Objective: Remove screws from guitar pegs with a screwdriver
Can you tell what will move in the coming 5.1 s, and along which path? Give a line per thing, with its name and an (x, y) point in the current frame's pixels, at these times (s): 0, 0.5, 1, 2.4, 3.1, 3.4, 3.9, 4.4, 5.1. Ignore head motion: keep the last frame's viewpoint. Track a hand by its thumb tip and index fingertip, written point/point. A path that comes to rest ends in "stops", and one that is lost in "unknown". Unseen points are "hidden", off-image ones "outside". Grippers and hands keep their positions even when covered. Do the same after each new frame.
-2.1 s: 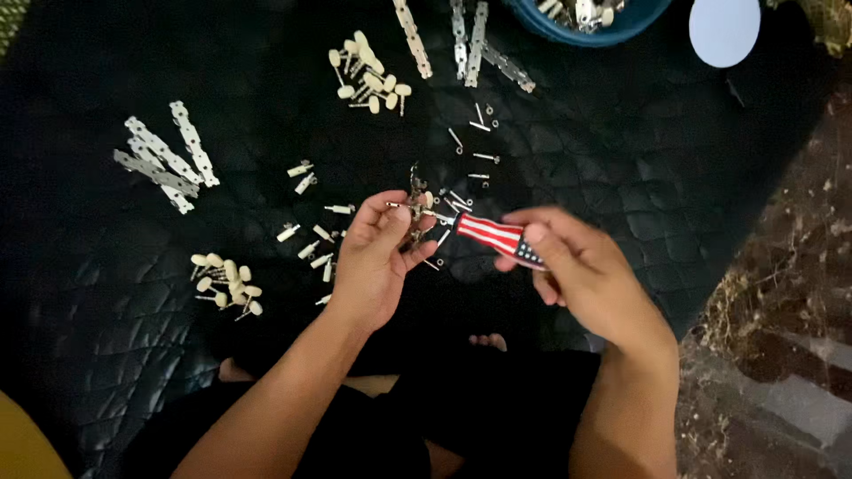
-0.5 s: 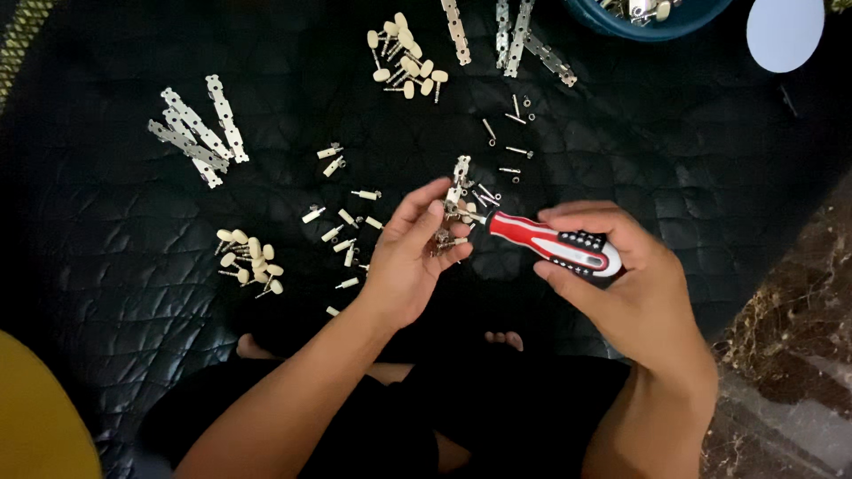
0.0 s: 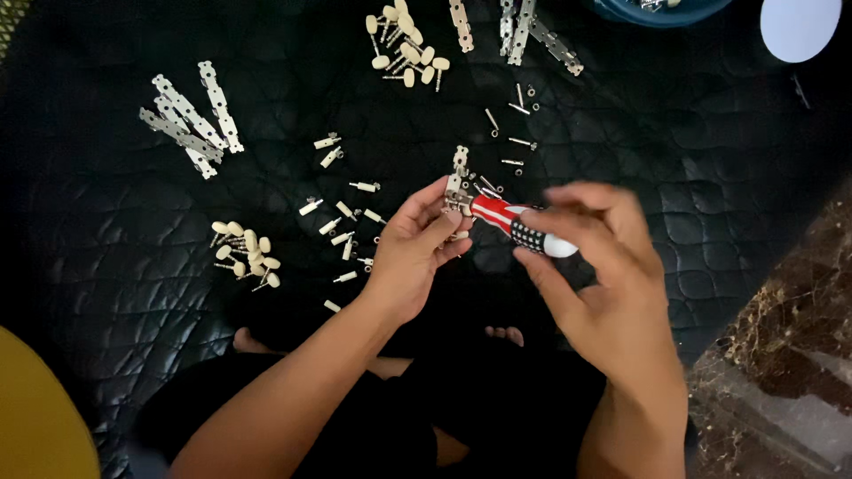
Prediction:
stars-and-stripes screwdriver: (514, 222) (508, 209) (511, 206) (491, 215) (511, 211) (538, 201) (527, 198) (501, 209) (510, 203)
cream-knobbed tuning peg: (465, 203) (460, 205) (463, 208) hidden (472, 226) stops
left hand: (456, 215)/(448, 180) (448, 206)/(443, 177) (448, 208)/(445, 181) (458, 216)/(460, 193) (459, 221)/(461, 198) (458, 217)/(462, 197) (456, 213)/(457, 193) stops
right hand: (523, 251)/(525, 216) (531, 226)/(537, 202) (543, 234)/(553, 178) (521, 237)/(519, 196) (524, 232)/(533, 186) (552, 220)/(574, 172) (534, 213)/(561, 172) (511, 232)/(520, 191) (513, 229)/(558, 174)

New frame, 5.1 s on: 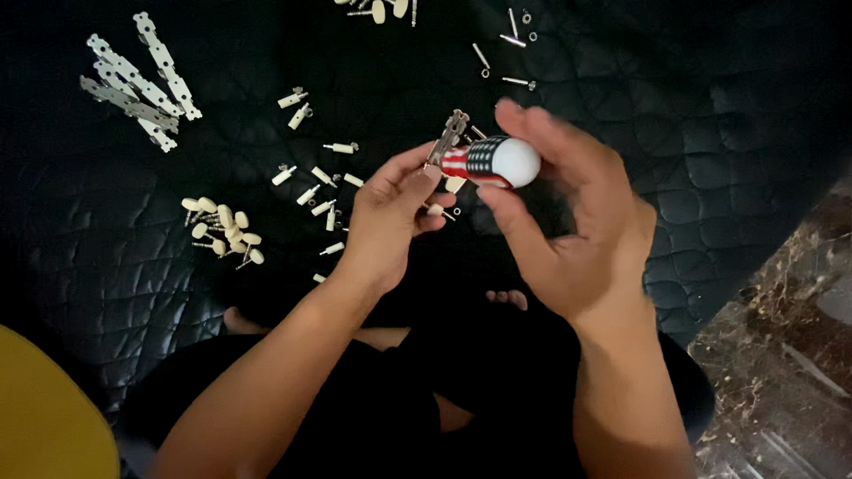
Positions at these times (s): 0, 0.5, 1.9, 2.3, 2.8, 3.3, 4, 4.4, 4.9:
stars-and-stripes screwdriver: (482, 161) (485, 149) (495, 188) (487, 212) (502, 213) (522, 216) (530, 153) (476, 162) (457, 183)
perforated metal tuner plate: (442, 148) (443, 152) (442, 157) (441, 159) (449, 166) (457, 169) (451, 152) (441, 141) (450, 136)
cream-knobbed tuning peg: (454, 184) (453, 183) (440, 181) (423, 180) (434, 190) (445, 192) (449, 179) hidden hidden
left hand: (436, 169)/(440, 146) (439, 178)/(439, 152) (434, 181)/(436, 150) (433, 180)/(440, 153) (441, 195)/(448, 156) (445, 194)/(452, 162) (442, 184)/(449, 154) (435, 173)/(452, 154) (429, 178)/(448, 156)
right hand: (490, 193)/(538, 120) (502, 172)/(502, 130) (510, 204)/(514, 178) (474, 244)/(496, 208) (503, 240)/(504, 203) (527, 238)/(526, 206) (537, 182)/(527, 153) (450, 175)/(463, 165) (456, 179)/(454, 158)

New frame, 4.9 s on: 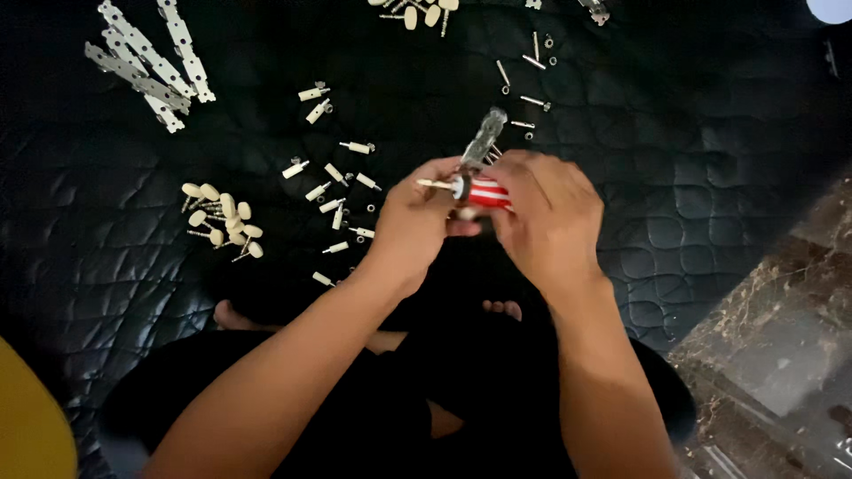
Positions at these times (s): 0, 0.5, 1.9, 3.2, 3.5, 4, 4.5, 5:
stars-and-stripes screwdriver: (485, 193) (533, 138) (497, 201) (506, 208) (512, 190) (521, 192) (505, 197) (514, 198)
perforated metal tuner plate: (479, 146) (432, 138) (440, 115) (453, 123) (453, 129) (455, 131) (465, 138) (474, 144)
cream-knobbed tuning peg: (466, 213) (442, 189) (443, 162) hidden hidden hidden hidden hidden
left hand: (452, 185)/(470, 165) (418, 162)/(432, 148) (433, 168)/(436, 109) (444, 180)/(446, 121) (453, 187)/(449, 132) (454, 188)/(451, 132) (463, 191)/(465, 138) (469, 197)/(470, 146)
right hand: (483, 189)/(486, 168) (512, 152)/(531, 148) (498, 220)/(494, 187) (515, 242)/(538, 175) (544, 217)/(552, 169) (528, 206)/(567, 174) (525, 227)/(540, 178) (524, 224)/(545, 204)

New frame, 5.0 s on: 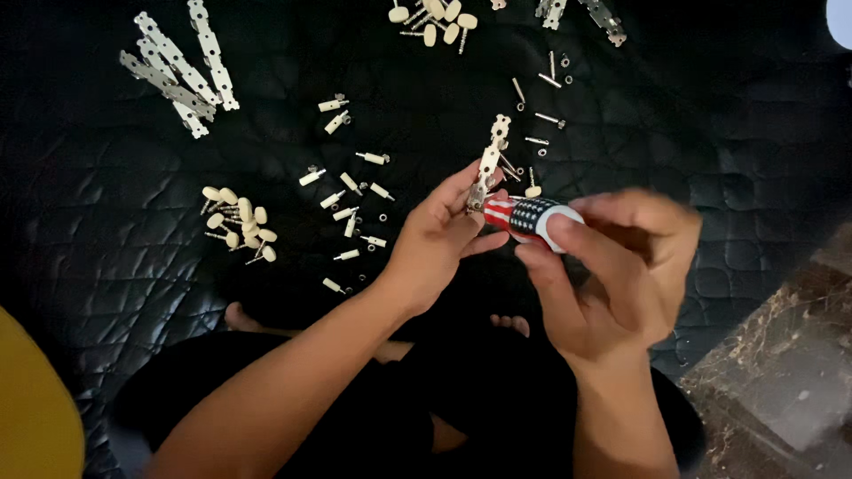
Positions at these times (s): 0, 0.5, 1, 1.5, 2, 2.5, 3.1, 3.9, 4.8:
stars-and-stripes screwdriver: (526, 217) (535, 203) (529, 212) (544, 211) (535, 211) stops
right hand: (535, 244)/(557, 225) (576, 230)/(580, 201) (538, 234)/(570, 210) (577, 236)/(589, 194) (538, 227)/(572, 212) (550, 237)/(584, 203) (575, 233)/(601, 186) (539, 226)/(582, 208) (548, 235)/(589, 190)

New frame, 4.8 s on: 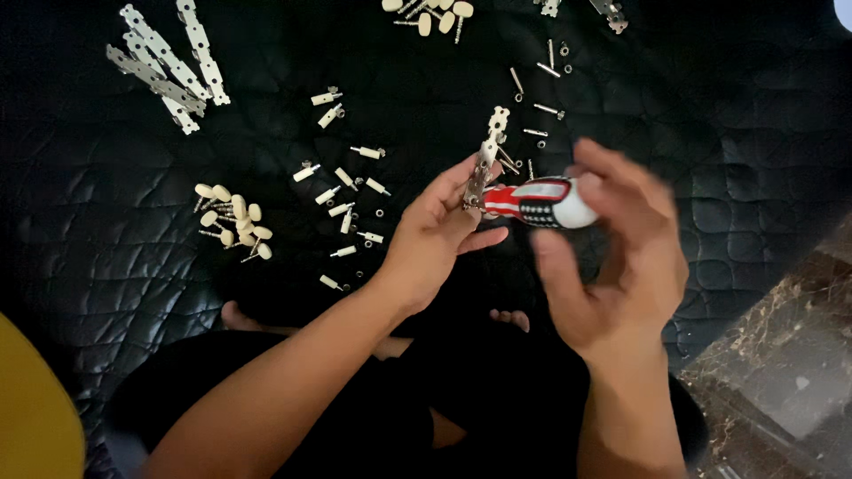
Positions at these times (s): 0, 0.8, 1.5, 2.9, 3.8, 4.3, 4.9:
stars-and-stripes screwdriver: (532, 202) (521, 238) (542, 217) (527, 192) (594, 183) (633, 174) (639, 148)
perforated metal tuner plate: (486, 156) (482, 165) (472, 167) (480, 128) (463, 150) (490, 98) (585, 15)
cream-knobbed tuning peg: hidden hidden (474, 211) hidden hidden hidden (504, 98)
left hand: (476, 211)/(483, 156) (471, 214)/(481, 165) (465, 208)/(470, 168) (486, 199)/(486, 156) (458, 202)/(460, 181) (501, 149)/(500, 125) (480, 87)/(471, 70)
right hand: (546, 231)/(589, 184) (519, 262)/(553, 255) (541, 238)/(548, 208) (495, 199)/(509, 190) (562, 164)/(585, 170) (599, 154)/(623, 165) (605, 149)/(628, 148)

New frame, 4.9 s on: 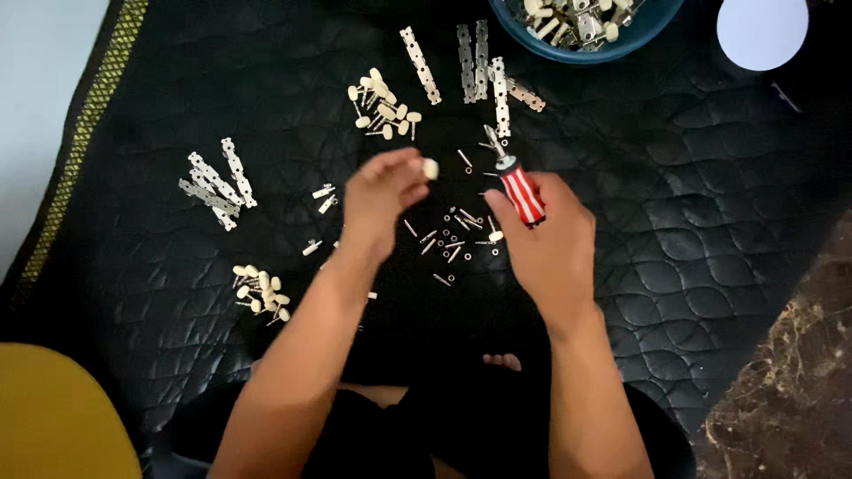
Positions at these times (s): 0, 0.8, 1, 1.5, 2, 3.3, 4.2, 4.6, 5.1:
stars-and-stripes screwdriver: (519, 189) (517, 192) (520, 193) (522, 192) (616, 233) (654, 251) (657, 253) (661, 259) (645, 261)
cream-knobbed tuning peg: (495, 233) (495, 233) (495, 233) (495, 233) (495, 233) (495, 233) (495, 233) (451, 189) (391, 129)
cream-knobbed tuning peg: (429, 169) (415, 121) (415, 121) (415, 121) hidden hidden hidden hidden hidden
bunch of cream tuning pegs: (381, 106) (381, 106) (381, 106) (381, 106) (381, 106) (394, 113) (402, 86) (394, 94) (394, 94)
bunch of small metal pins: (446, 236) (451, 237) (450, 237) (467, 228) (460, 236) stops
left hand: (417, 164)/(414, 154) (428, 238)/(431, 224) (433, 251)/(421, 217) (490, 269)/(456, 221) (551, 10)/outside (438, 131)/(418, 92) (463, 104)/(445, 83) (490, 235)/(505, 231) (392, 132)/(390, 130)
right hand: (491, 193)/(515, 190) (496, 194)/(523, 180) (496, 195)/(521, 185) (502, 200)/(524, 189) (605, 247)/(622, 251) (642, 257)/(658, 259) (640, 257)/(662, 263) (643, 258)/(662, 265) (624, 261)/(640, 276)

